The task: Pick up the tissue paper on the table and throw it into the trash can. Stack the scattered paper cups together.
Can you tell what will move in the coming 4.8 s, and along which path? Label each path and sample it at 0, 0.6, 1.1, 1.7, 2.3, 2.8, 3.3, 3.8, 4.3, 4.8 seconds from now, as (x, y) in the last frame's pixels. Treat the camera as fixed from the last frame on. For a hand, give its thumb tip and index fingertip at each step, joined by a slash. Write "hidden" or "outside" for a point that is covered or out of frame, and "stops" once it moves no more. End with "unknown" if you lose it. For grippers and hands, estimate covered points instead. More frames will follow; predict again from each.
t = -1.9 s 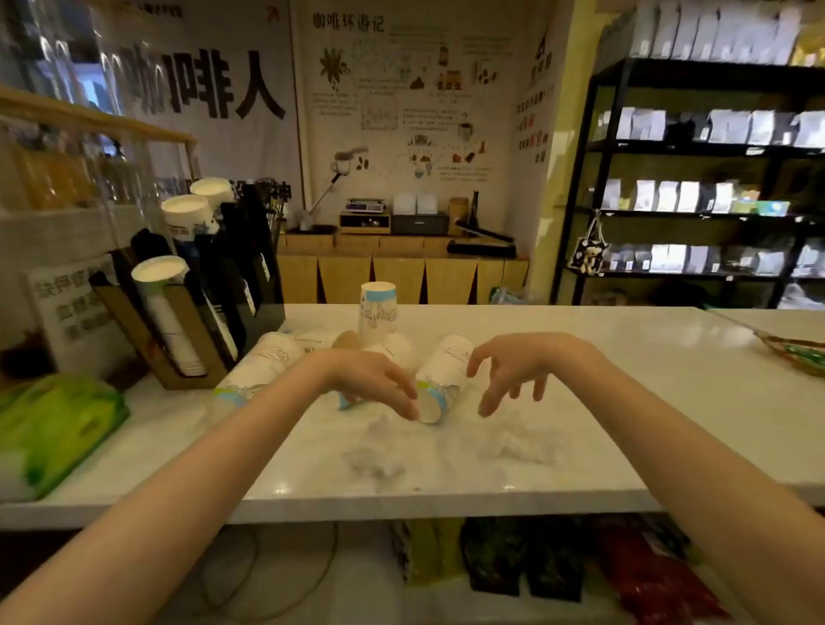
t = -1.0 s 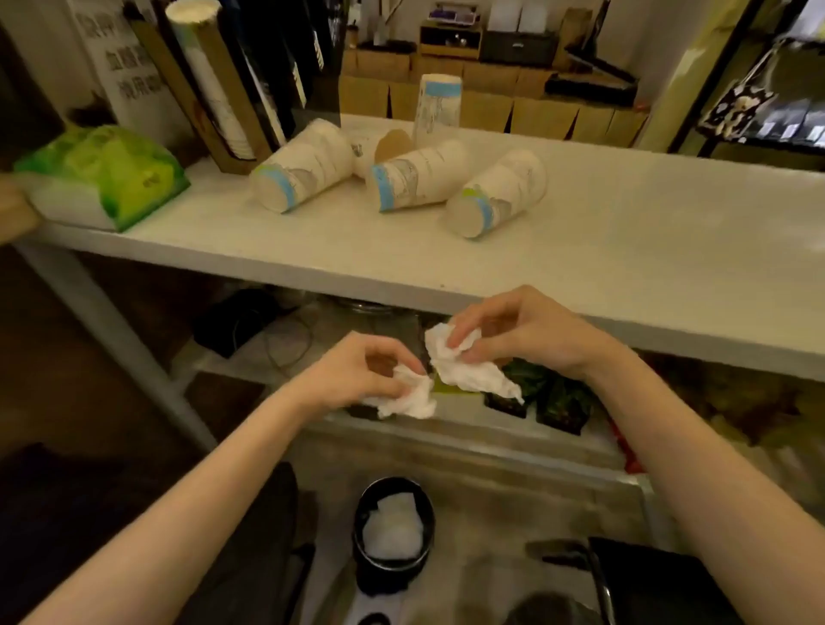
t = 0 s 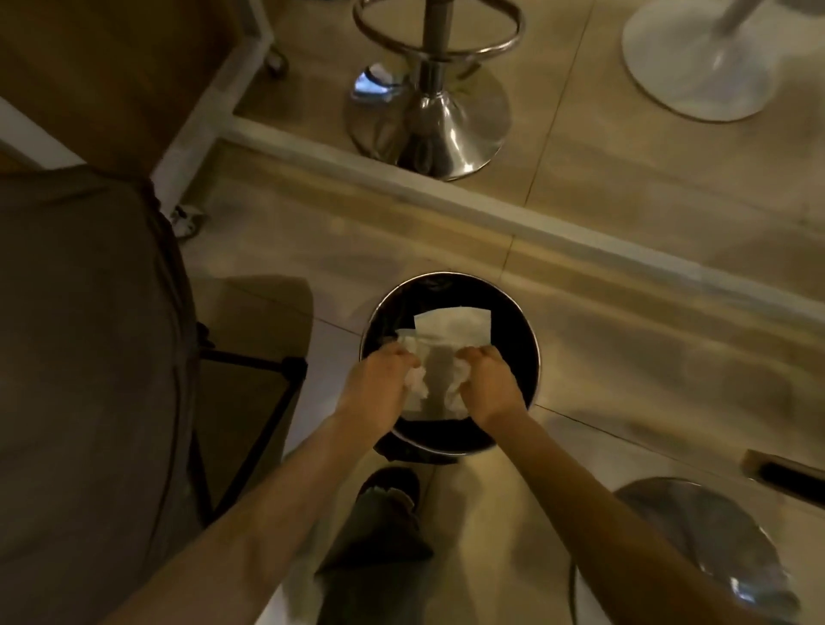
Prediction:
left hand: (406, 374)/(420, 355) (435, 461)/(434, 335) unknown
right hand: (469, 384)/(457, 350) (479, 392)/(472, 322) unknown

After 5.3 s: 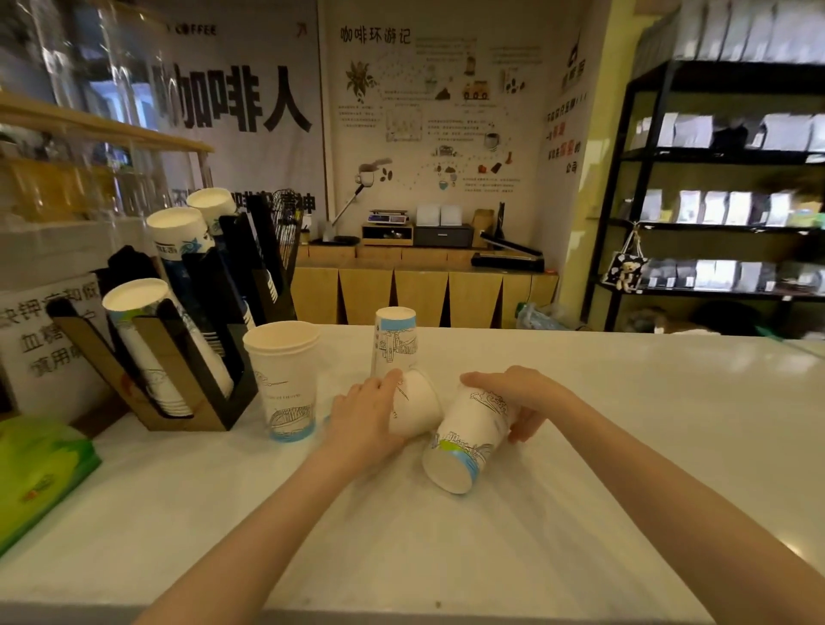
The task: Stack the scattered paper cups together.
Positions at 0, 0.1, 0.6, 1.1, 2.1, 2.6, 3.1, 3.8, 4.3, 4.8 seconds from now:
white paper cup with blue and green band: (286, 384) (286, 384) (286, 384) (286, 384) (284, 380) (303, 336) (336, 238) (397, 323) (399, 346) (397, 342)
white paper cup with blue band: (393, 408) (398, 399) (262, 250) (285, 315) hidden hidden hidden hidden hidden hidden
white paper cup with blue and green band: (470, 436) (469, 434) (430, 418) (358, 254) (275, 317) hidden hidden hidden hidden hidden
left hand: (414, 429)/(398, 366) (418, 416)/(390, 346) (290, 266)/(201, 173) (308, 330)/(251, 270) (298, 348)/(271, 310) (321, 364)/(283, 308) (305, 251)/(344, 216) (357, 326)/(414, 311) (363, 352)/(422, 322) (412, 368)/(382, 345)
right hand: (457, 377)/(499, 394) (455, 379)/(495, 392) (410, 359)/(442, 371) (356, 221)/(391, 191) (268, 334)/(292, 292) (301, 319)/(327, 261) (359, 267)/(363, 243) (394, 375)/(396, 328) (397, 398)/(398, 349) (399, 376)/(404, 341)

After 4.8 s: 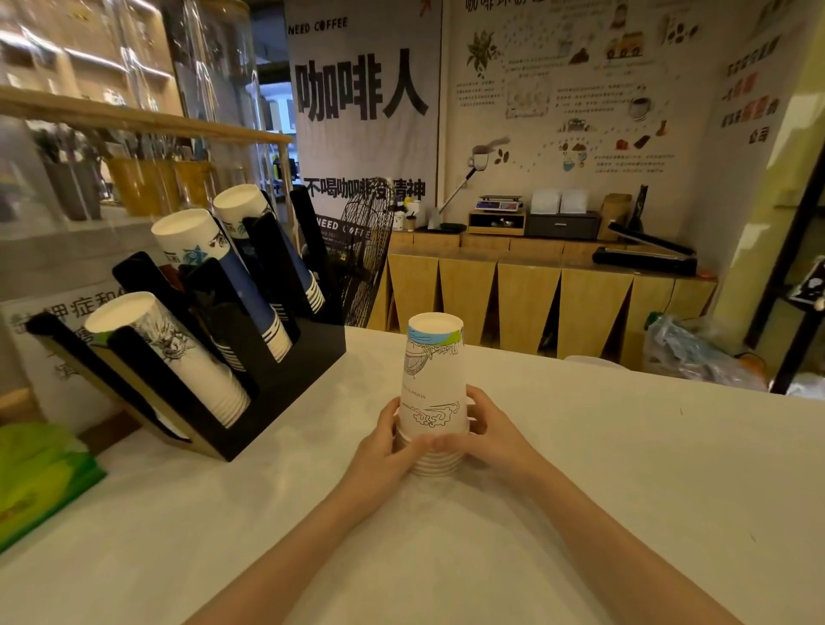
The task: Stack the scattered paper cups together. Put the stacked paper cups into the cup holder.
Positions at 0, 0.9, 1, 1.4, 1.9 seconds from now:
white paper cup with blue and green band: (433, 387) (182, 186) (120, 159) (53, 217) (86, 301)
left hand: (442, 431)/(415, 386) (132, 230)/(123, 181) (68, 204)/(76, 157) (67, 277)/(63, 231) (93, 303)/(71, 255)
right hand: (426, 436)/(446, 383) (160, 265)/(198, 222) (114, 242)/(146, 194) (57, 291)/(108, 228) (165, 311)/(158, 318)

